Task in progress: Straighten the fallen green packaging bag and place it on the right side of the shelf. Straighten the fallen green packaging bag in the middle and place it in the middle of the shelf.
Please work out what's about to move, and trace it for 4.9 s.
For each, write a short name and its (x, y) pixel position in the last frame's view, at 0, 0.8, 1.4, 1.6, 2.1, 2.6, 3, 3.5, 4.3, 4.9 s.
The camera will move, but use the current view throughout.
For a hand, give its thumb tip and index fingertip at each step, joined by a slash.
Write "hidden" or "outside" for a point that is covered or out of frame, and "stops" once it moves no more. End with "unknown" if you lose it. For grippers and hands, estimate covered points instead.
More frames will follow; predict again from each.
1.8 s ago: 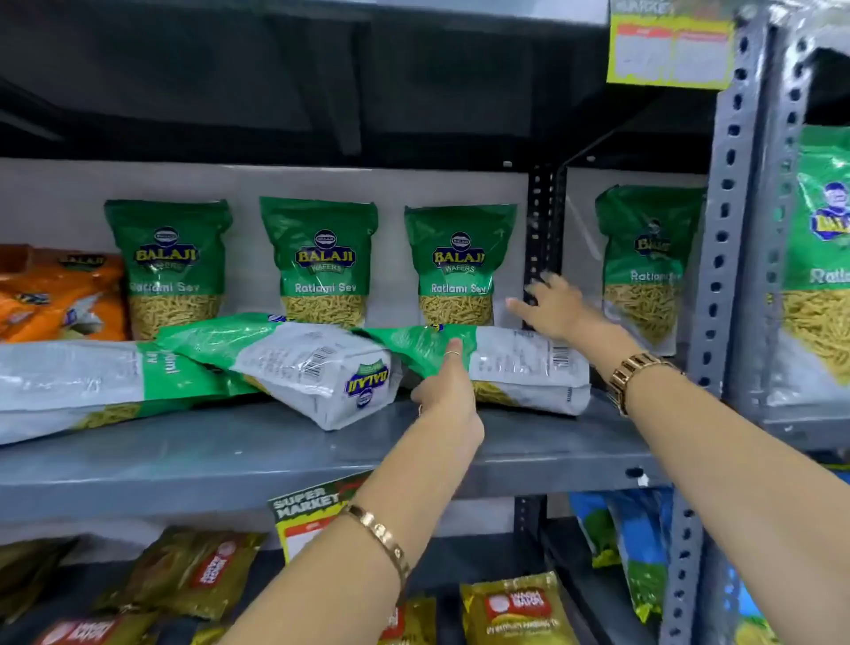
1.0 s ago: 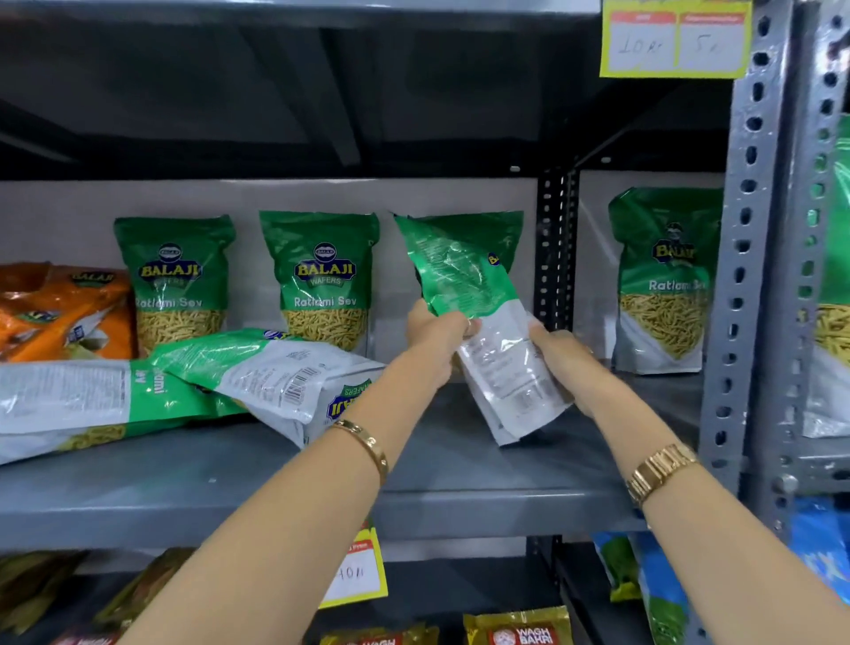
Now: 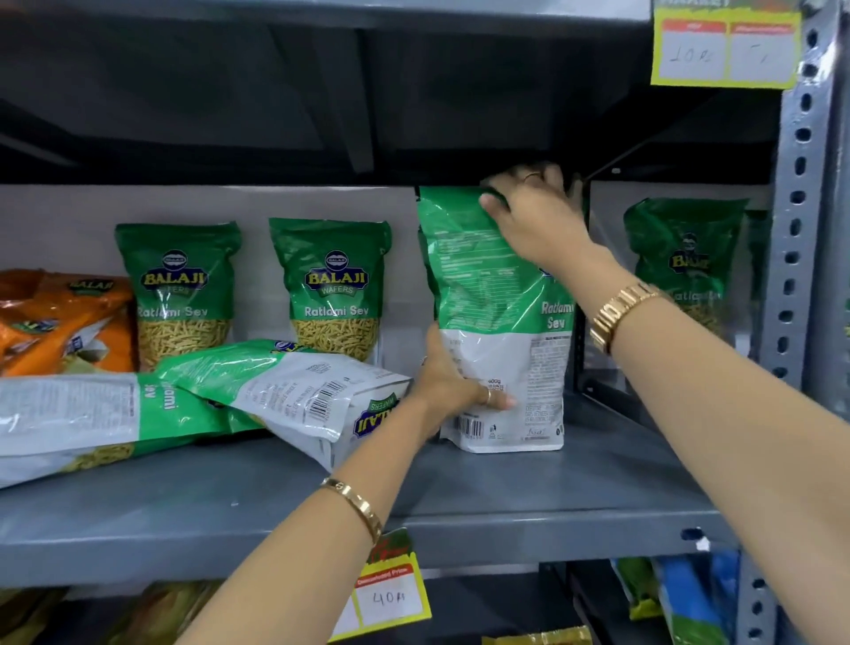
green and white Balaji snack bag: (502, 322) (501, 317) (507, 320) (526, 325) (524, 326) (523, 315) (522, 314) (522, 313) (528, 321) (528, 321)
left hand: (516, 402)/(462, 334) (514, 388)/(469, 356) (526, 377)/(471, 356) (512, 344)/(484, 355) (489, 319)/(526, 349) (501, 316)/(453, 346) (508, 355)/(457, 381) (506, 381)/(454, 398) (342, 362)/(336, 362) (323, 392)/(328, 400)
right hand: (487, 193)/(489, 184) (553, 270)/(595, 255) (544, 328)/(541, 307) (559, 316)/(529, 330) (487, 414)/(550, 363) (579, 411)/(579, 397) (585, 408)/(557, 409) (592, 433)/(556, 415) (493, 379)/(482, 360) (380, 378)/(403, 374)

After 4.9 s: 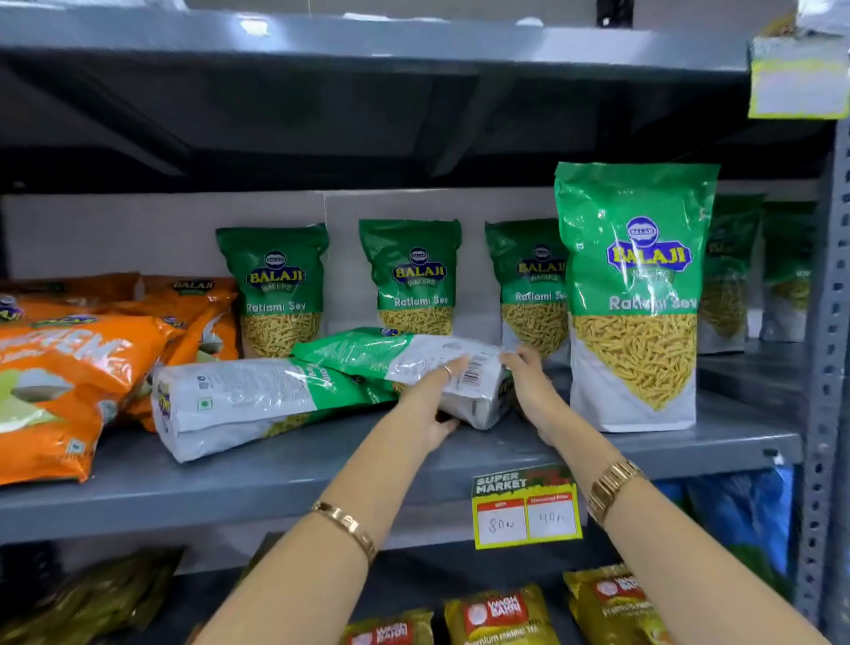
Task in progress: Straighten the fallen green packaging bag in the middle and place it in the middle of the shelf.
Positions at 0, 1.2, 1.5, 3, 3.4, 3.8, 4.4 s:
green and white Balaji snack bag: (409, 368) (432, 310) (436, 309) (440, 311) (428, 308) stops
left hand: (473, 362)/(461, 371) (444, 388)/(418, 347) (423, 392)/(410, 362) (397, 339)/(417, 361) (444, 358)/(398, 365) (384, 345)/(413, 361) (395, 361)/(373, 363)
right hand: (502, 351)/(509, 349) (456, 349)/(456, 327) (442, 347)/(458, 335) (493, 318)/(490, 334) (462, 310)/(447, 339) (451, 320)/(481, 341) (462, 344)/(474, 364)

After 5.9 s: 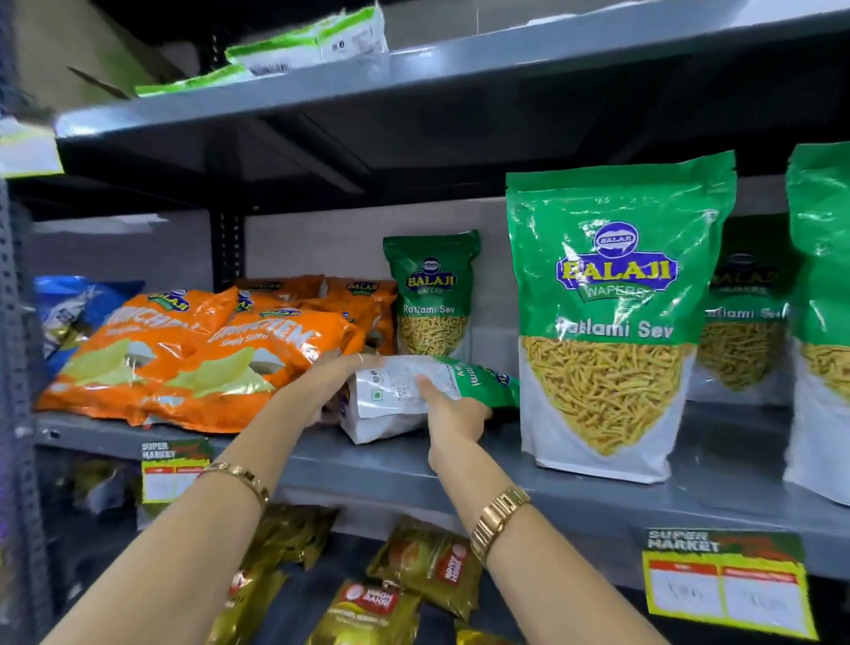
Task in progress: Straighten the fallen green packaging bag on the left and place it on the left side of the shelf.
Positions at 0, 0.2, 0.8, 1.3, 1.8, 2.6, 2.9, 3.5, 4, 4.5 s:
green and white Balaji snack bag: (425, 392) (420, 393) (431, 327) (418, 320) (413, 320) (408, 316) (415, 315) (410, 316) (402, 318) (397, 319)
left hand: (383, 360)/(371, 374) (369, 361)/(352, 365) (414, 399)/(385, 381) (416, 398)/(395, 373) (384, 352)/(402, 349) (401, 370)/(376, 370) (376, 355)/(381, 364) (376, 360)/(372, 368) (361, 370)/(345, 380) (354, 368)/(341, 379)
right hand: (418, 376)/(468, 407) (420, 378)/(466, 398) (440, 334)/(477, 309) (450, 313)/(440, 311) (433, 351)/(420, 360) (456, 325)/(439, 343) (467, 315)/(458, 347) (452, 340)/(467, 357) (448, 363)/(452, 370) (451, 367)/(459, 363)

